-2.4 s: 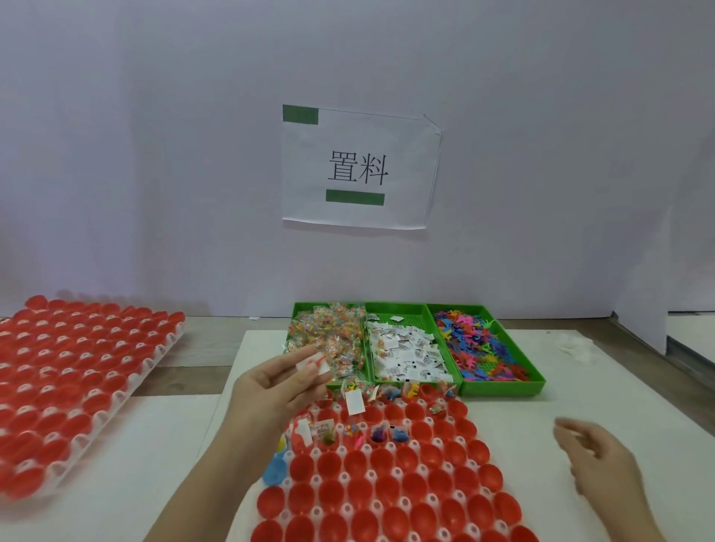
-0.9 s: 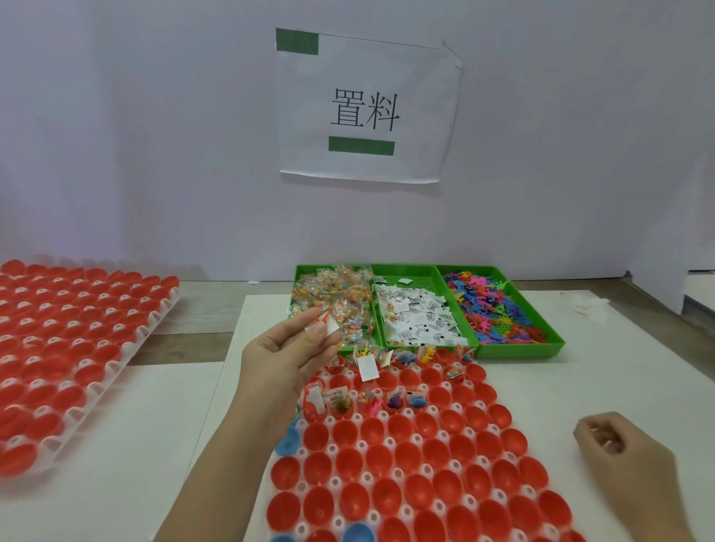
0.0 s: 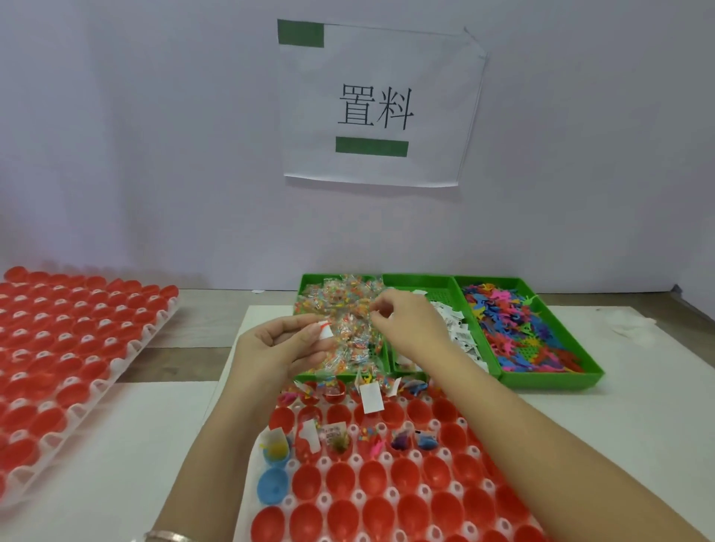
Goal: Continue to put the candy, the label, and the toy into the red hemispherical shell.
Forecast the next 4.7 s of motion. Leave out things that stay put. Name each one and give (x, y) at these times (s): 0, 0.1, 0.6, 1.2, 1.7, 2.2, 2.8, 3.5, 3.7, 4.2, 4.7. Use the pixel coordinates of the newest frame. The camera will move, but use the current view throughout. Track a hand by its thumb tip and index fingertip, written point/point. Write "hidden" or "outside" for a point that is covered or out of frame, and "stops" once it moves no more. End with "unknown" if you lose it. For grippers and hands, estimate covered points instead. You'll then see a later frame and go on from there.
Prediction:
orange plastic toy: (323, 326) (315, 323) (321, 323) (338, 322) (351, 323) (364, 310) (378, 297) (380, 305) (381, 305) (387, 330) (395, 345)
white paper label: (325, 332) (318, 326) (328, 326) (336, 324) (351, 325) (367, 302) (408, 287) (406, 293) (410, 294) (398, 308) (406, 341)
clear candy packet: hidden (340, 333) (341, 322) (352, 319) (357, 324) (366, 311) (370, 303) (360, 312) (360, 314) (367, 323) (388, 345)
left hand: (320, 329)/(318, 317) (314, 328)/(311, 316) (319, 331)/(320, 313) (339, 328)/(340, 304) (355, 333)/(364, 297) (366, 320)/(364, 293) (369, 314)/(376, 280) (376, 321)/(376, 295) (379, 320)/(375, 302) (379, 324)/(379, 318) (390, 339)/(396, 338)
right hand: (369, 309)/(367, 310) (334, 326)/(349, 333) (335, 334)/(343, 325) (353, 318)/(349, 311) (356, 322)/(352, 309) (374, 313)/(373, 301) (428, 291)/(425, 275) (417, 292)/(418, 279) (422, 292)/(420, 282) (409, 304)/(407, 293) (404, 342)/(400, 296)

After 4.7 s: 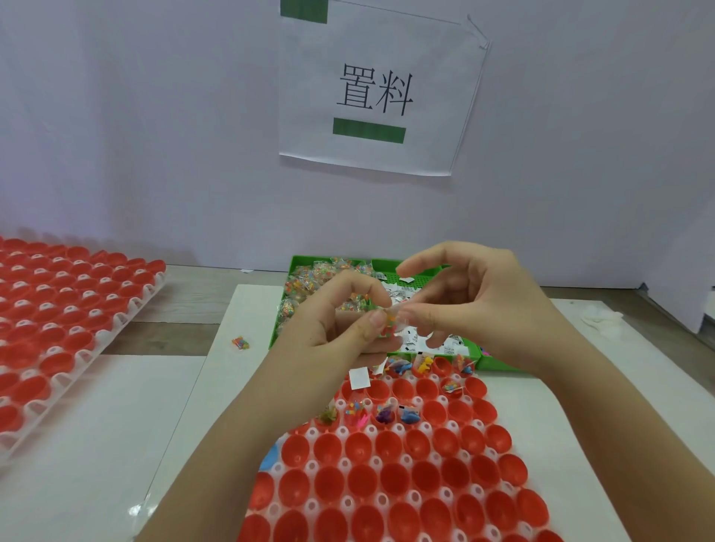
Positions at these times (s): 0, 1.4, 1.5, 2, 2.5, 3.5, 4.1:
orange plastic toy: (390, 320) (419, 313) (423, 312) (440, 326) (448, 370) hidden (433, 409)
white paper label: (401, 316) (413, 317) (427, 325) (446, 336) (445, 389) hidden (435, 405)
clear candy packet: (383, 320) hidden hidden (436, 337) (441, 375) hidden hidden
left hand: (386, 314)/(391, 314) (433, 333)/(437, 325) (424, 331)/(433, 321) (440, 344)/(449, 320) (452, 383)/(434, 305) (352, 317)/(351, 274) (432, 466)/(437, 428)
right hand: (400, 317)/(397, 274) (430, 352)/(427, 321) (436, 360)/(438, 310) (445, 352)/(448, 308) (458, 383)/(446, 360) (434, 413)/(421, 405) (436, 413)/(427, 389)

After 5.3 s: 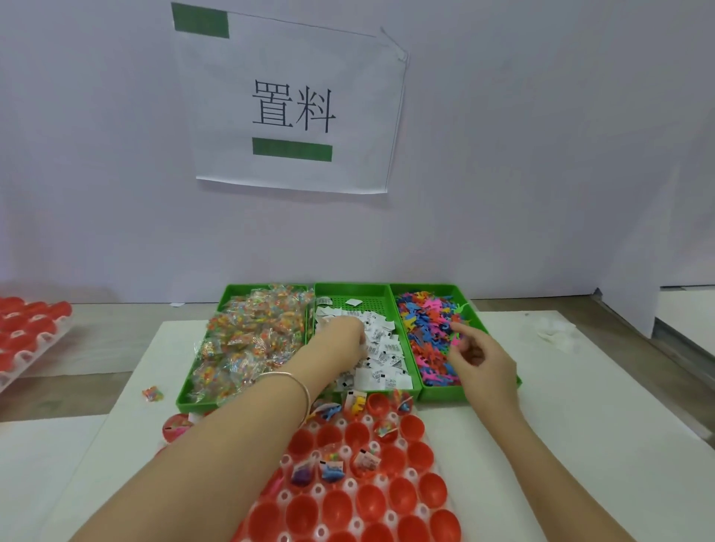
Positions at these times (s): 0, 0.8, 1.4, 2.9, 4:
pink plastic toy: (457, 343) (357, 367) (185, 371) (172, 364) (204, 367)
white paper label: hidden (347, 379) (189, 362) (179, 364) (211, 390)
left hand: (361, 346)/(358, 354) (345, 369)/(353, 355) (173, 373)/(182, 351) (137, 382)/(161, 346) (171, 401)/(189, 378)
right hand: (452, 349)/(449, 323) (353, 384)/(355, 368) (301, 345)/(290, 336) (173, 358)/(164, 350) (188, 383)/(186, 359)

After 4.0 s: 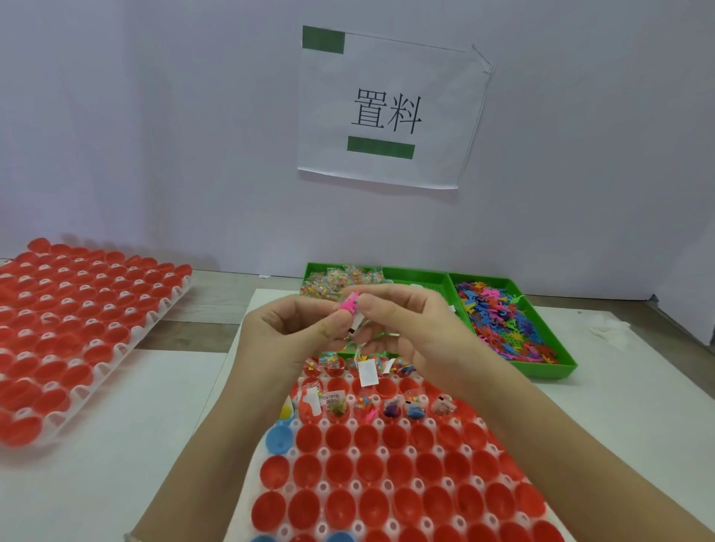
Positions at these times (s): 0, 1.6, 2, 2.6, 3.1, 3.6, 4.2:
pink plastic toy: (350, 303) (462, 411) stops
white paper label: (355, 320) (466, 403) stops
red-orange plastic toy: hidden hidden hidden (516, 311) (549, 313) (452, 335) (427, 342)
white paper label: hidden hidden hidden (421, 306) (435, 302) (446, 343) (422, 336)
left hand: (350, 315)/(348, 306) (320, 304)/(306, 284) (332, 317)/(311, 298) (421, 337)/(414, 333) (421, 304)/(423, 301) (435, 339)/(444, 327) (423, 353)/(396, 301)
right hand: (357, 306)/(340, 295) (462, 408)/(462, 381) (492, 336)/(493, 323) (508, 316)/(507, 310) (537, 315)/(542, 302) (439, 332)/(436, 331) (420, 350)/(420, 343)

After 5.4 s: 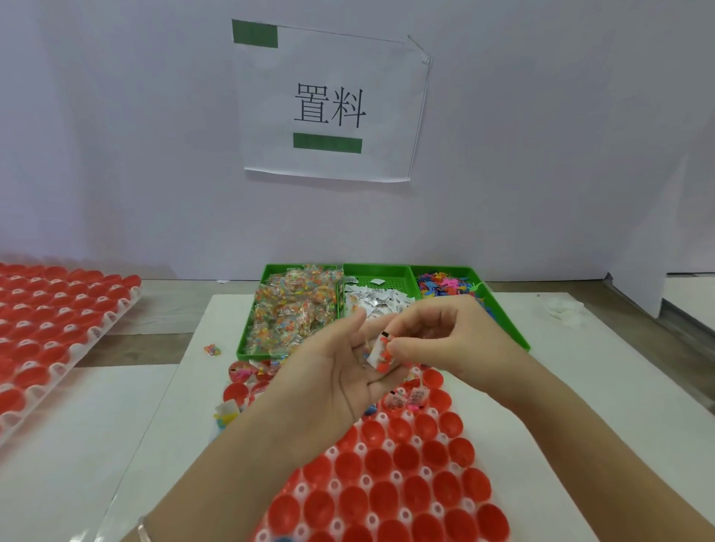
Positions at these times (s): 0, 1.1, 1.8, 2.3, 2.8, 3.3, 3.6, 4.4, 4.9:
red-orange plastic toy: (385, 355) (446, 387) (442, 393) (440, 400) stops
white paper label: (379, 352) (442, 384) (440, 390) (441, 397) stops
blue plastic toy: hidden hidden hidden hidden (456, 335) (485, 304) (489, 323) (432, 304) (402, 312)
left hand: (378, 316)/(418, 320) (473, 485)/(464, 397) (489, 503)/(479, 407) (395, 327)/(404, 303) (317, 290)/(326, 279) (360, 302)/(359, 301) (379, 338)/(369, 324) (381, 300)/(378, 299) (403, 314)/(402, 312)
right hand: (382, 345)/(381, 341) (444, 391)/(443, 376) (439, 394)/(430, 382) (485, 324)/(486, 314) (454, 338)/(456, 333) (493, 309)/(478, 297) (494, 325)/(490, 310) (439, 306)/(440, 296) (408, 312)/(414, 298)

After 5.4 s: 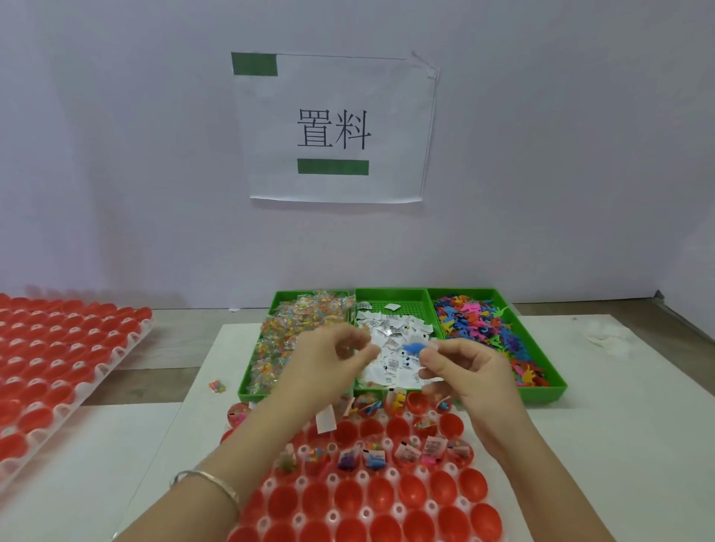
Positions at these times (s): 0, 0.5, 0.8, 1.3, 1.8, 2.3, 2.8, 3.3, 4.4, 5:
blue plastic toy: (413, 349) (428, 341) (396, 365) (385, 383) (377, 376) (288, 449) (210, 530) (207, 541) (217, 521) outside
white paper label: hidden hidden hidden (396, 370) (385, 367) (292, 434) (206, 515) (204, 540) hidden outside
left hand: (375, 346)/(372, 341) (287, 332)/(282, 352) (306, 313)/(314, 319) (392, 356)/(401, 357) (374, 383)/(379, 350) (192, 489)/(187, 461) outside/(188, 541) outside/(190, 540) outside/(194, 538) outside/(167, 529)
right hand: (418, 357)/(418, 351) (434, 350)/(429, 339) (403, 370)/(399, 360) (394, 389)/(389, 381) (381, 387)/(374, 360) (287, 457)/(282, 447) (195, 537)/(202, 534) outside outside (379, 343)/(383, 338)

